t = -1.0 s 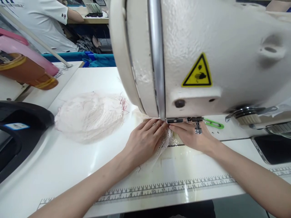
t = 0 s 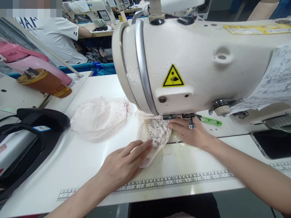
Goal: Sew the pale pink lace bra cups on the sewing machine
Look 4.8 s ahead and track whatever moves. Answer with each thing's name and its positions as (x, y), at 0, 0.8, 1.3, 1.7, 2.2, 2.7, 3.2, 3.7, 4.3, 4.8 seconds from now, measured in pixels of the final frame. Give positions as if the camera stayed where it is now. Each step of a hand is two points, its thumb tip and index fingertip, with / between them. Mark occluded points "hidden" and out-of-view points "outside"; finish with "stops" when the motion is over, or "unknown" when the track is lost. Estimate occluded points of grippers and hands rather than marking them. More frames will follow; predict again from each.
pale pink lace bra cup: (155, 137) (159, 130) (160, 134) (160, 133) (161, 133) (159, 129) (154, 121) (153, 119) (153, 119) (151, 115)
left hand: (147, 159)/(156, 147) (156, 130)/(159, 134) (157, 134)/(167, 126) (154, 134)/(167, 124) (160, 134)/(169, 124) (157, 136)/(167, 127) (154, 133)/(163, 125) (160, 135)/(163, 124) (161, 136)/(165, 124) (160, 134)/(165, 123)

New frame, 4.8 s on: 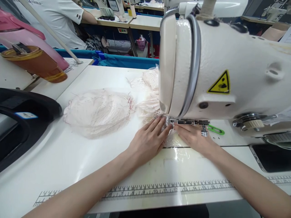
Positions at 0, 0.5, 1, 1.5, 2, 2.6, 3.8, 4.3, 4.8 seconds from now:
pale pink lace bra cup: (157, 116) (158, 118) (161, 122) (158, 121) (160, 123) (160, 125) (158, 121) (156, 117) (154, 114)
left hand: (165, 137)/(171, 126) (164, 136)/(168, 133) (164, 137)/(162, 139) (167, 145)/(171, 138) (163, 142)/(170, 129) (164, 142)/(172, 128) (170, 142)/(175, 134) (167, 139)/(169, 134) (166, 135)/(167, 130)
right hand: (181, 130)/(175, 128) (180, 132)/(170, 131) (175, 137)/(171, 140) (175, 144)/(171, 149) (171, 145)/(168, 147) (174, 142)/(170, 147) (181, 133)/(180, 134) (176, 137)/(171, 139) (176, 134)/(169, 134)

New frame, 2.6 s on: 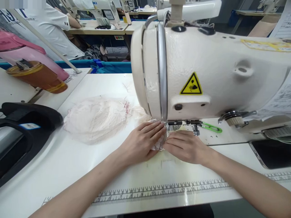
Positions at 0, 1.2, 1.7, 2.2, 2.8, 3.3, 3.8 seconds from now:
pale pink lace bra cup: (156, 127) (153, 123) (151, 119) (149, 117) (148, 114) (147, 112) (147, 112)
left hand: (160, 144)/(167, 130) (165, 144)/(170, 135) (162, 141)/(165, 135) (161, 137)/(163, 132) (162, 138)/(166, 128) (163, 136)/(166, 127) (163, 136)/(165, 126)
right hand: (170, 144)/(166, 148) (176, 134)/(175, 135) (171, 138)/(167, 141) (172, 135)/(165, 135) (173, 130)/(169, 130) (175, 128)/(170, 125) (171, 135)/(168, 128)

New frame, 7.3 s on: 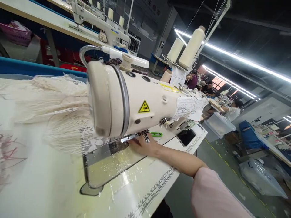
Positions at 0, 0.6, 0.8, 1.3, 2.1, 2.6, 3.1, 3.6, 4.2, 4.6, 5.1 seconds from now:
pale pink lace bra cup: (5, 157) (5, 157) (5, 157) outside outside (122, 190) (113, 184) (113, 181) (112, 180) (114, 168) (112, 165)
right hand: (129, 139)/(131, 141) (132, 143)/(127, 146) (131, 144)/(127, 146) (132, 142)/(123, 141) (132, 141)/(125, 142) (136, 141)/(126, 145) (132, 143)/(123, 148) (132, 145)/(123, 147) (129, 146)/(120, 147) (139, 148)/(128, 159) (133, 157)/(127, 160)

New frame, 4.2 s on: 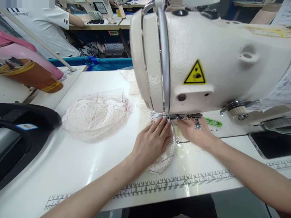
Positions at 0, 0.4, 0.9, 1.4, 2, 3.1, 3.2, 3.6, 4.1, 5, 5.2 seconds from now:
pale pink lace bra cup: (162, 144) (163, 137) (162, 135) (162, 133) (159, 133) (164, 132) (165, 132) (164, 130) (160, 129) (163, 128) (163, 127)
left hand: (171, 136)/(171, 124) (170, 160)/(171, 150) (156, 150)/(154, 147) (164, 140)/(165, 145) (165, 145)/(163, 152) (165, 144)/(169, 137) (165, 143)/(170, 136) (166, 140)/(174, 132) (162, 140)/(166, 140) (157, 135)/(164, 130) (159, 136)/(167, 125)
right hand: (178, 122)/(171, 121) (186, 128)/(176, 133) (180, 134)/(174, 134) (173, 143)/(169, 136) (175, 142)/(169, 140) (175, 142)/(170, 140) (175, 141)/(171, 139) (177, 133)/(174, 133) (174, 138)/(169, 140) (173, 131)/(168, 135) (175, 130)/(169, 133)

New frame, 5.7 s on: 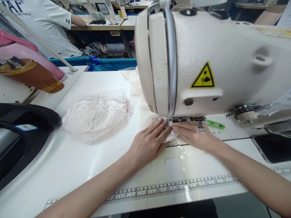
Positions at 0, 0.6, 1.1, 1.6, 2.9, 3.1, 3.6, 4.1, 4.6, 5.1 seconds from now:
pale pink lace bra cup: (164, 126) (161, 124) (162, 123) (161, 123) (160, 124) (160, 124) (157, 121) (154, 119) stops
left hand: (166, 138)/(172, 128) (167, 138)/(170, 133) (162, 135)/(168, 131) (163, 136)/(167, 130) (167, 138)/(173, 126) (164, 138)/(173, 128) (159, 135)/(166, 127) (160, 135)/(168, 127) (164, 134)/(167, 126) (166, 135)/(169, 126)
right hand: (180, 129)/(175, 132) (179, 129)/(172, 130) (174, 133)/(168, 135) (173, 136)/(165, 139) (181, 128)/(174, 127) (181, 127)/(174, 127) (176, 131)/(169, 132) (175, 131)/(170, 134) (176, 130)/(169, 131) (183, 127)/(174, 128)

